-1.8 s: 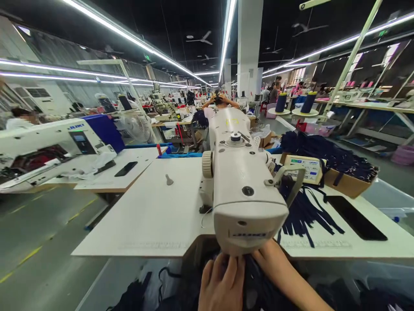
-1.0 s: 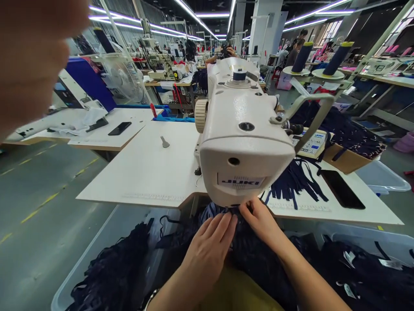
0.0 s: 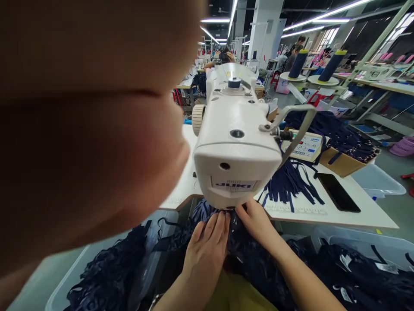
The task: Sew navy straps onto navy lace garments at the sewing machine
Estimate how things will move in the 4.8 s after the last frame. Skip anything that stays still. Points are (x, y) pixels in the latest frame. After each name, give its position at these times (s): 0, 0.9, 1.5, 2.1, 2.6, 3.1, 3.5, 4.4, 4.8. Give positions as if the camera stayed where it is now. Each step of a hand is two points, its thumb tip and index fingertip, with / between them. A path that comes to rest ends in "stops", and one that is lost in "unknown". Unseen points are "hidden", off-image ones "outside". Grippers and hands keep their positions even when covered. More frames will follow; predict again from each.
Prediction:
navy lace bra: (235, 240) (241, 243) (244, 243) (240, 241) (242, 240) (255, 285) (248, 270) (239, 253) (226, 251)
navy strap: hidden hidden hidden hidden hidden (267, 212) (264, 211) (267, 204) (249, 197)
left hand: (223, 234)/(228, 217) (222, 236)/(231, 215) (222, 236)/(230, 216) (218, 237)/(227, 217) (220, 236)/(230, 217) (252, 296)/(244, 248) (236, 254)/(235, 260) (234, 239)/(230, 219) (220, 236)/(224, 226)
right hand: (236, 202)/(235, 201) (236, 201)/(235, 200) (236, 201)/(235, 200) (235, 200)/(236, 200) (251, 210)/(249, 214) (260, 261)/(251, 257) (271, 217)/(265, 224) (260, 209)/(258, 206) (234, 216)/(238, 217)

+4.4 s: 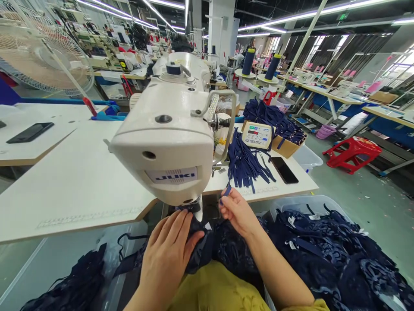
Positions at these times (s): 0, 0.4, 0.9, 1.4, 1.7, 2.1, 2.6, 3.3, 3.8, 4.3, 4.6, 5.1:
navy lace bra: (204, 244) (191, 246) (192, 244) (194, 242) (194, 242) (194, 242) (195, 243) (201, 241) (202, 239) (204, 239) (204, 240) (206, 242)
navy strap: (227, 191) (210, 188) (207, 191) (208, 191) (208, 191) (207, 190) (208, 191) hidden hidden hidden hidden hidden
left hand: (199, 232)/(193, 214) (184, 234)/(189, 222) (183, 231)/(193, 221) (184, 234)/(195, 220) (183, 234)/(196, 220) (186, 234)/(196, 222) (182, 233)/(196, 221) (190, 225)/(195, 212) (190, 223)/(195, 209) (191, 224)/(195, 210) (194, 225)/(192, 210) (195, 227)/(197, 212)
right hand: (222, 198)/(222, 195) (199, 210)/(203, 210) (198, 205)/(198, 199) (199, 205)/(199, 199) (199, 206)/(199, 199) (199, 204)/(199, 199) (199, 204)/(199, 199) (196, 193)/(192, 192) (196, 190)/(193, 192) (194, 190)/(190, 189) (193, 190)/(191, 191) (194, 192)/(189, 188)

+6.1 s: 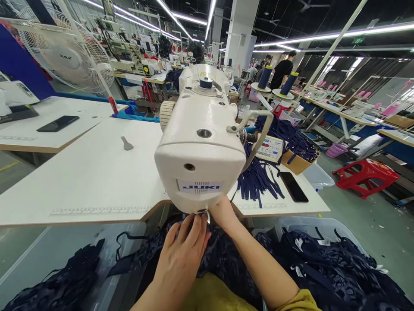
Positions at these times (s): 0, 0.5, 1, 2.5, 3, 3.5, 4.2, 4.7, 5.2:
navy lace bra: (217, 251) (219, 248) (219, 255) (210, 253) (211, 252) (216, 255) (228, 250) (216, 261) (215, 259)
right hand: (204, 197)/(200, 195) (211, 204)/(209, 201) (213, 228)/(213, 231) (211, 212)/(212, 211) (211, 209)/(212, 208) (213, 211)/(211, 213) (246, 215)/(251, 220) (210, 222)/(207, 211) (211, 218)/(201, 207)

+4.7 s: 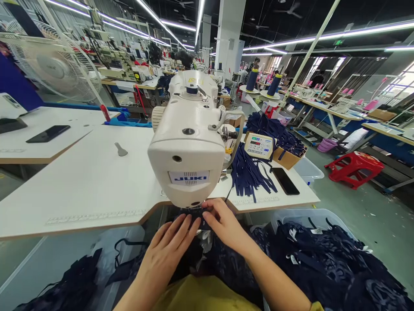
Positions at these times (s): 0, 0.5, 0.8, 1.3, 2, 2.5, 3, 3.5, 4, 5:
navy lace bra: (210, 251) (209, 249) (210, 250) (211, 248) (206, 249) (202, 248) (196, 268) (218, 247) (231, 242) (196, 258)
navy strap: hidden hidden hidden hidden hidden hidden (200, 238) (232, 223) (119, 256) hidden
left hand: (181, 241)/(201, 223) (182, 244)/(197, 223) (179, 238)/(196, 218) stops
right hand: (204, 217)/(201, 207) (205, 213)/(195, 204) (205, 209)/(193, 202) (204, 207)/(194, 211) (203, 206)/(196, 215) (205, 206)/(200, 199) (197, 257)/(207, 260) (271, 202)/(268, 197) (280, 191)/(279, 194) (200, 233)/(195, 228)

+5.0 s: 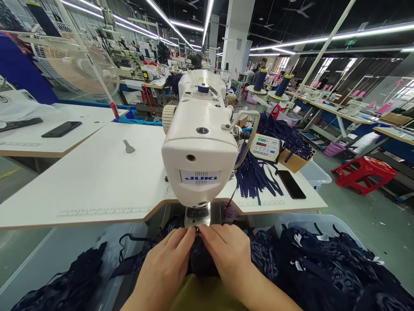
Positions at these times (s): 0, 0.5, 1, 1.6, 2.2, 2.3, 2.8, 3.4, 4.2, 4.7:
navy lace bra: (202, 257) (203, 259) (208, 257) (214, 244) (221, 256) (219, 256) (215, 256) (212, 255) (208, 256) (199, 241)
navy strap: hidden hidden hidden hidden hidden hidden (227, 225) (237, 249) (226, 239) (212, 211)
left hand: (186, 244)/(197, 232) (187, 249)/(197, 236) (199, 247)/(202, 238) (200, 254)/(200, 253) (211, 252)/(210, 249) (213, 251)/(210, 252) (212, 249)/(213, 246) (208, 256)/(207, 252) (210, 251)/(209, 257) (186, 234)/(197, 221)
right hand: (206, 233)/(200, 228) (203, 233)/(198, 234) (212, 234)/(203, 232) (210, 256)/(206, 254) (218, 243)/(213, 244) (219, 244)/(212, 245) (217, 236)/(211, 236) (215, 251)/(217, 253) (213, 245)/(211, 246) (205, 220)/(203, 216)

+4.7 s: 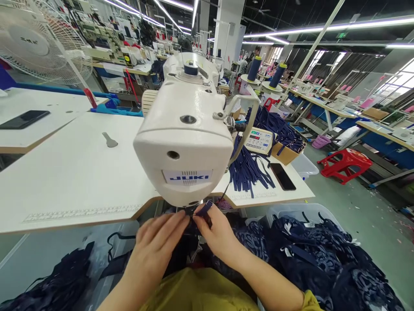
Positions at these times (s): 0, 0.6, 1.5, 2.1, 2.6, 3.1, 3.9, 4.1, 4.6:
navy lace bra: (191, 242) (203, 243) (193, 253) (198, 255) (192, 246) (203, 246) (207, 245) (207, 244) (205, 242)
navy strap: (204, 209) (206, 214) (210, 222) (219, 234) (202, 208) hidden hidden hidden hidden
left hand: (177, 236)/(189, 220) (187, 245)/(199, 228) (195, 240)/(195, 237) (192, 248)/(198, 240) (182, 233)/(183, 228) (188, 241)/(199, 226) (192, 230)/(196, 213) (193, 230)/(197, 213) (192, 230)/(193, 214)
right hand: (197, 218)/(195, 215) (200, 204)/(199, 202) (203, 237)/(200, 242) (203, 241)/(200, 248) (197, 223)/(200, 227) (201, 205)/(204, 208) (199, 193)/(194, 195) (198, 193)/(194, 195) (196, 193)/(190, 185)

